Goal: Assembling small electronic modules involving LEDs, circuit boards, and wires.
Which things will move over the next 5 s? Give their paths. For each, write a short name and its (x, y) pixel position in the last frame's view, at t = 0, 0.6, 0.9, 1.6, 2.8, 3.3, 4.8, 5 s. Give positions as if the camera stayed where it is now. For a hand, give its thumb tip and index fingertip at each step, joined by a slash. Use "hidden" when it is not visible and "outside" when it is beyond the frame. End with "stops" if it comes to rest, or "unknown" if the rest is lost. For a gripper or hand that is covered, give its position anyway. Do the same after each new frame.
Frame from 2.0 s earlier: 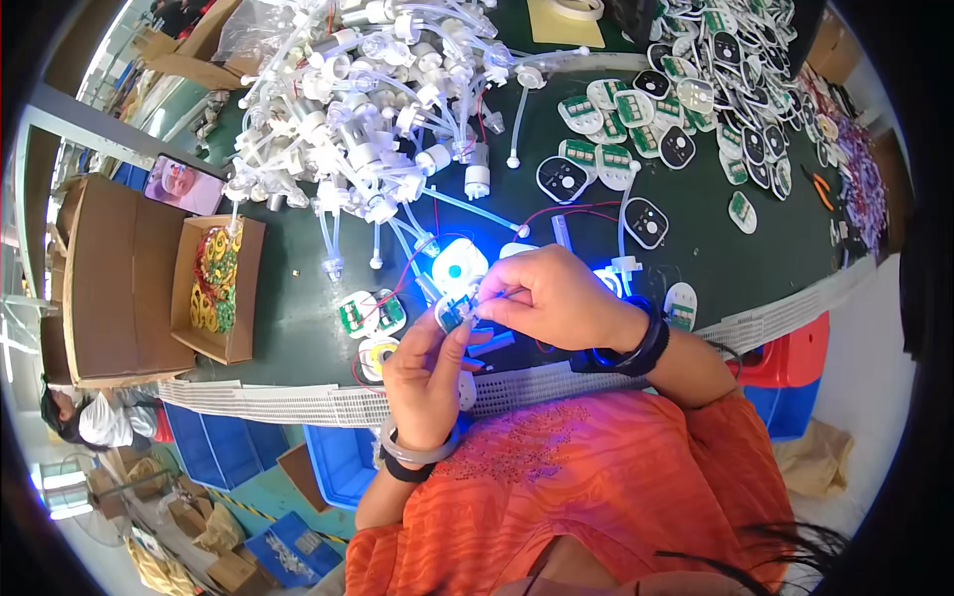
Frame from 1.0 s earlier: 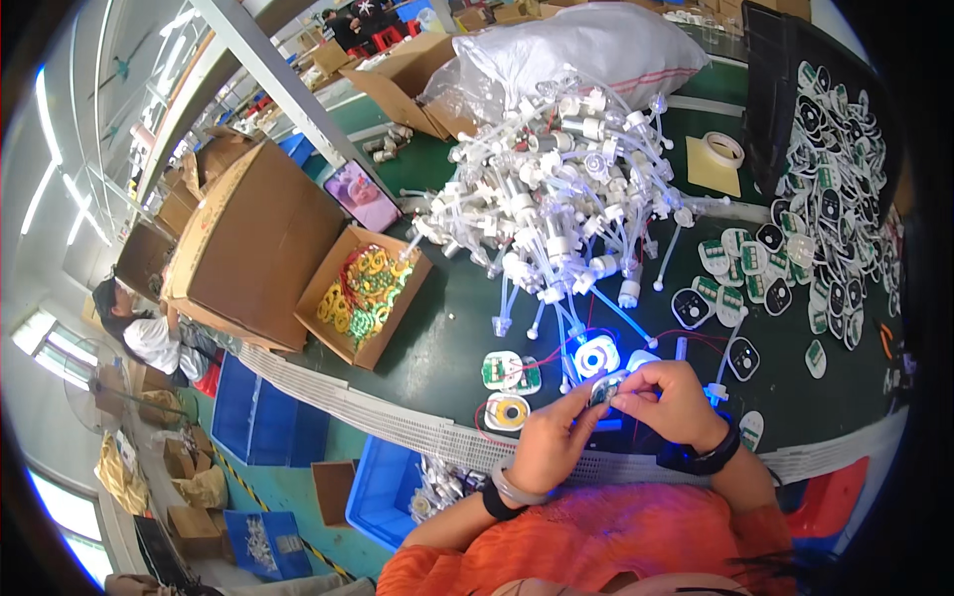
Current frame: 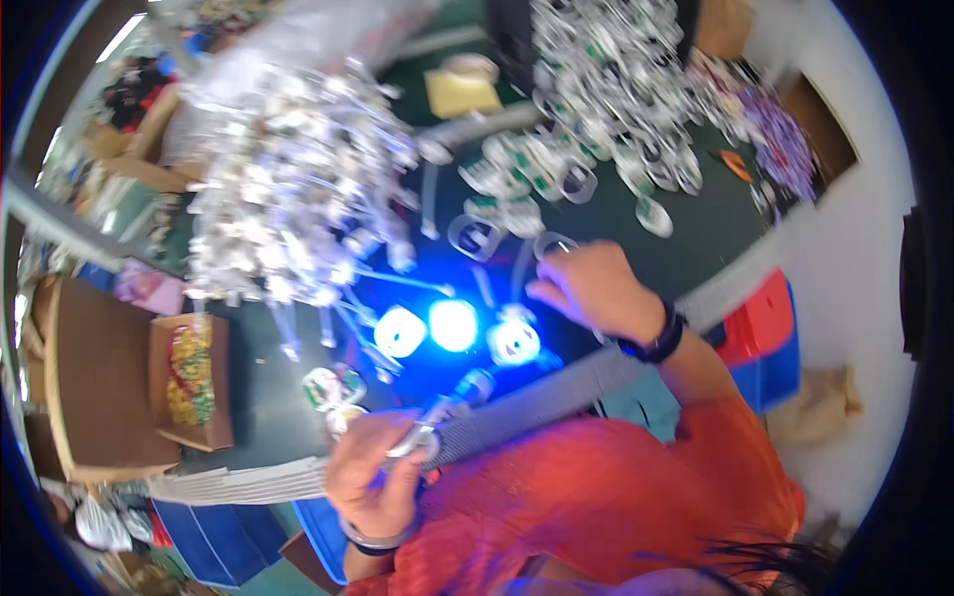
oval cover with green circuit board: (413, 441) (395, 409) (379, 427) (275, 478) (285, 444) (296, 422) outside outside
small pump with clear tubes: (471, 390) (493, 357) (469, 371) (422, 461) (448, 420) (464, 419) hidden (258, 595)
glowing blue LED module: (513, 341) (513, 341) (487, 358) (397, 475) hidden hidden hidden (281, 568)
left hand: (426, 447)/(406, 422) (417, 420)/(404, 397) (393, 434)/(377, 405) (246, 471)/(217, 404) (252, 435)/(221, 374) (270, 410)/(241, 351) outside/(259, 576) (228, 590)/(227, 574)
right hand: (535, 296)/(556, 279) (564, 277)/(559, 213) (514, 296)/(497, 285) (344, 490)/(327, 491) (369, 456)/(385, 474) (368, 439)/(403, 464) (362, 505)/(306, 470) (418, 448)/(397, 443)

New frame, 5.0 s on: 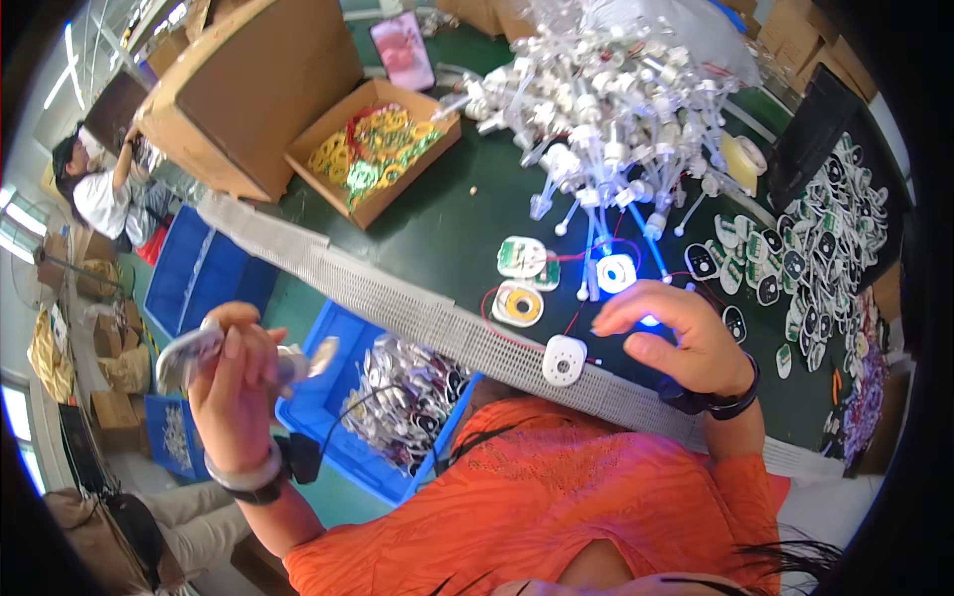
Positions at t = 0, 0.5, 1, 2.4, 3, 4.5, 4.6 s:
oval cover with green circuit board: (189, 355) (320, 370) hidden hidden hidden hidden hidden
oval cover with green circuit board: (546, 273) (546, 273) (546, 273) (553, 289) (506, 295) (513, 312) (512, 311)
left hand: (234, 329)/(250, 312) (326, 375)/(316, 366) (416, 418)/(421, 408) (532, 289)/(540, 264) (505, 287)/(495, 251) (522, 316)/(516, 286) (523, 315)/(516, 284)
right hand: (630, 347)/(611, 329) (664, 341)/(651, 343) (642, 350)/(629, 344) (588, 308)/(587, 291) (748, 286)/(748, 280) (791, 123)/(769, 118) (813, 121)/(789, 115)

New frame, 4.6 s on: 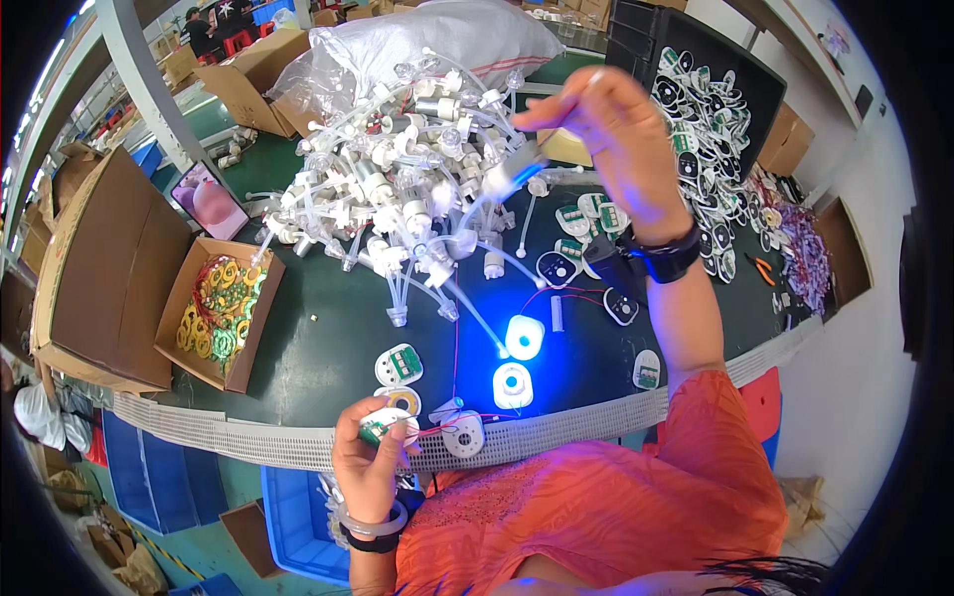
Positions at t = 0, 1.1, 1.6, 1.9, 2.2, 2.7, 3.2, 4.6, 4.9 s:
oval cover with green circuit board: (388, 429) (418, 383) (423, 376) (437, 383) (414, 372) (424, 379) (421, 376) (388, 374) (337, 371)
small pump with clear tubes: (514, 170) (484, 322) (478, 306) (489, 323) (482, 304) (482, 314) (483, 312) (427, 307) (403, 303)
glowing blue LED module: (513, 386) (513, 386) (513, 386) (513, 386) (513, 386) hidden hidden (461, 391) (457, 427)
left hand: (401, 424)/(382, 401) (420, 397)/(405, 362) (429, 397)/(421, 362) (440, 407)/(422, 367) (421, 395)/(409, 369) (431, 397)/(418, 372) (431, 396)/(410, 364) (372, 403)/(353, 355) (308, 405)/(287, 349)
right hand: (596, 92)/(566, 103) (451, 385)/(449, 379) (444, 375)/(449, 368) (451, 386)/(458, 380) (447, 373)/(453, 367) (447, 385)/(451, 377) (441, 381)/(443, 377) (478, 235)/(448, 255) (444, 259)/(427, 273)

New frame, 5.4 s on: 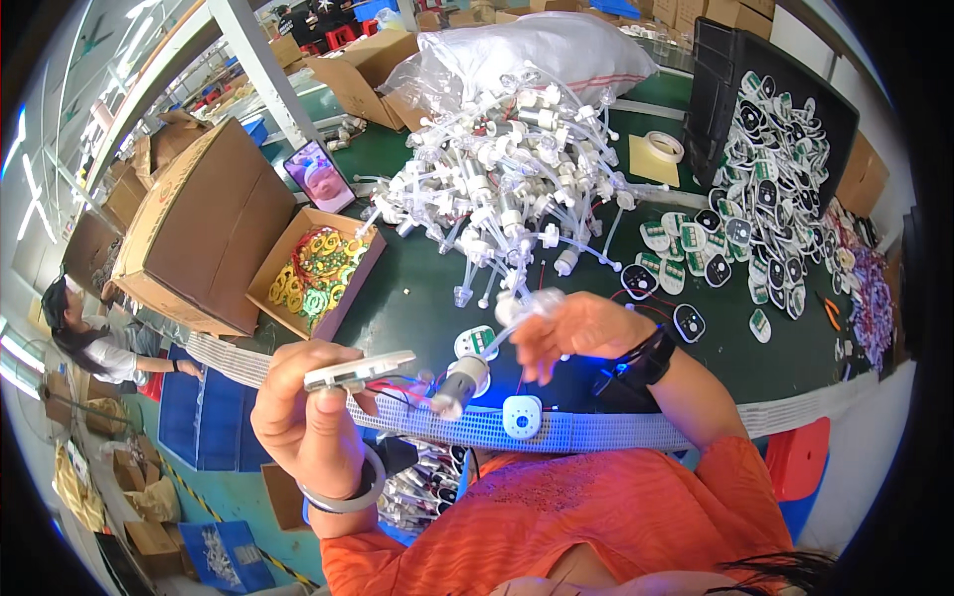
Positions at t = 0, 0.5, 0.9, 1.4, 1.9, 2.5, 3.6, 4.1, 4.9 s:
oval cover with green circuit board: (359, 370) (222, 326) (246, 467) (200, 439) (253, 510) (315, 481) (334, 482) (330, 471) (332, 460)
small pump with clear tubes: (461, 384) (361, 400) (395, 510) (348, 470) (335, 505) (349, 489) hidden hidden hidden
glowing blue LED module: (509, 403) (483, 431) (486, 589) (403, 519) (355, 480) hidden hidden hidden hidden
left hand: (321, 394)/(317, 347) (170, 369)/(162, 286) (195, 503)/(181, 421) (174, 471)/(169, 425) (213, 495)/(237, 473) (284, 471)/(310, 470) (300, 462)/(326, 476) (304, 454)/(325, 466) (307, 441)/(324, 454)
right hand: (568, 343)/(525, 346) (402, 396)/(380, 339) (368, 418)/(351, 442) (374, 436)/(350, 413) (428, 474)/(406, 453) (513, 433)/(504, 434) (525, 405)/(512, 407) (528, 398)/(514, 399) (533, 389)/(519, 391)

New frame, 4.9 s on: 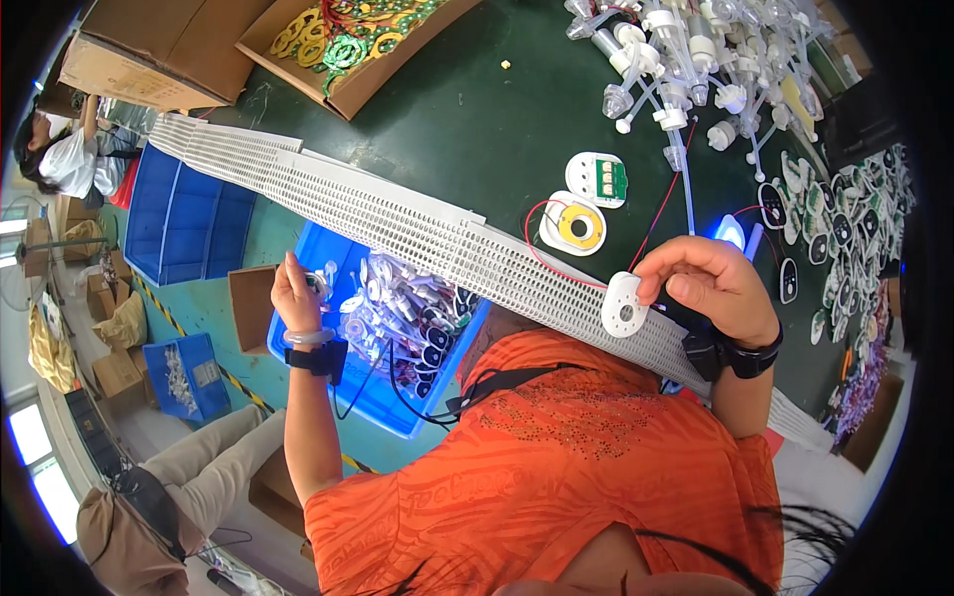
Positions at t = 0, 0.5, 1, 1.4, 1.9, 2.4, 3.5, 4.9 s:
white module with yellow ring: (572, 223) (572, 223) (572, 223) (572, 223) (572, 223) (572, 223) (510, 165) (443, 125)
left hand: (287, 256)/(306, 273) (285, 258)/(308, 276) (299, 256)/(314, 275) (457, 313)/(450, 305) (455, 318)/(457, 304) (357, 293)/(360, 290) (488, 195)/(491, 135) (419, 155)/(468, 81)
right hand: (671, 283)/(641, 273) (672, 281)/(642, 274) (671, 281)/(643, 273) (665, 281)/(636, 274) (675, 275)/(646, 266) (783, 209)/(744, 214) (806, 205)/(780, 207) (854, 291)/(831, 288)

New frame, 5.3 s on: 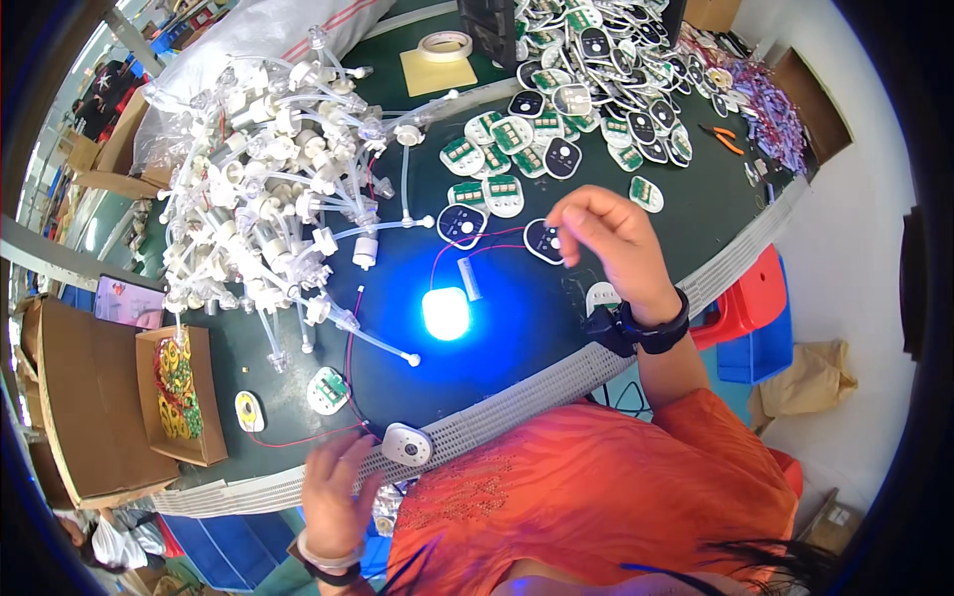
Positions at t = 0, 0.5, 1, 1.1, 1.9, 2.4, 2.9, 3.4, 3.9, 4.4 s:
oval cover with green circuit board: (544, 241) (547, 247) (486, 308) (454, 352) (360, 437) (351, 449) (348, 442) (345, 434) (335, 422) (325, 393)
small pump with clear tubes: hidden hidden hidden hidden hidden (299, 238) (453, 269) (480, 282) (461, 314) hidden
glowing blue LED module: (446, 313) (446, 313) (446, 313) (446, 313) (434, 341) (522, 358) (522, 358) (522, 358) (522, 358) hidden
left hand: (375, 478)/(362, 443) (425, 459)/(418, 418) (409, 444)/(395, 411) (419, 445)/(393, 404) (378, 447)/(357, 427) (369, 454)/(344, 434) (362, 452)/(349, 436) (351, 441)/(332, 428) (334, 427)/(313, 401) (359, 408)/(343, 389)
right hand: (568, 213)/(551, 227) (564, 269)/(543, 235) (503, 307)/(488, 293) (470, 356)/(457, 338) (296, 288)/(304, 270) (303, 258)/(321, 231) (461, 287)/(453, 260) (402, 267)/(410, 245) (396, 306)/(392, 301) (391, 392)/(399, 395)

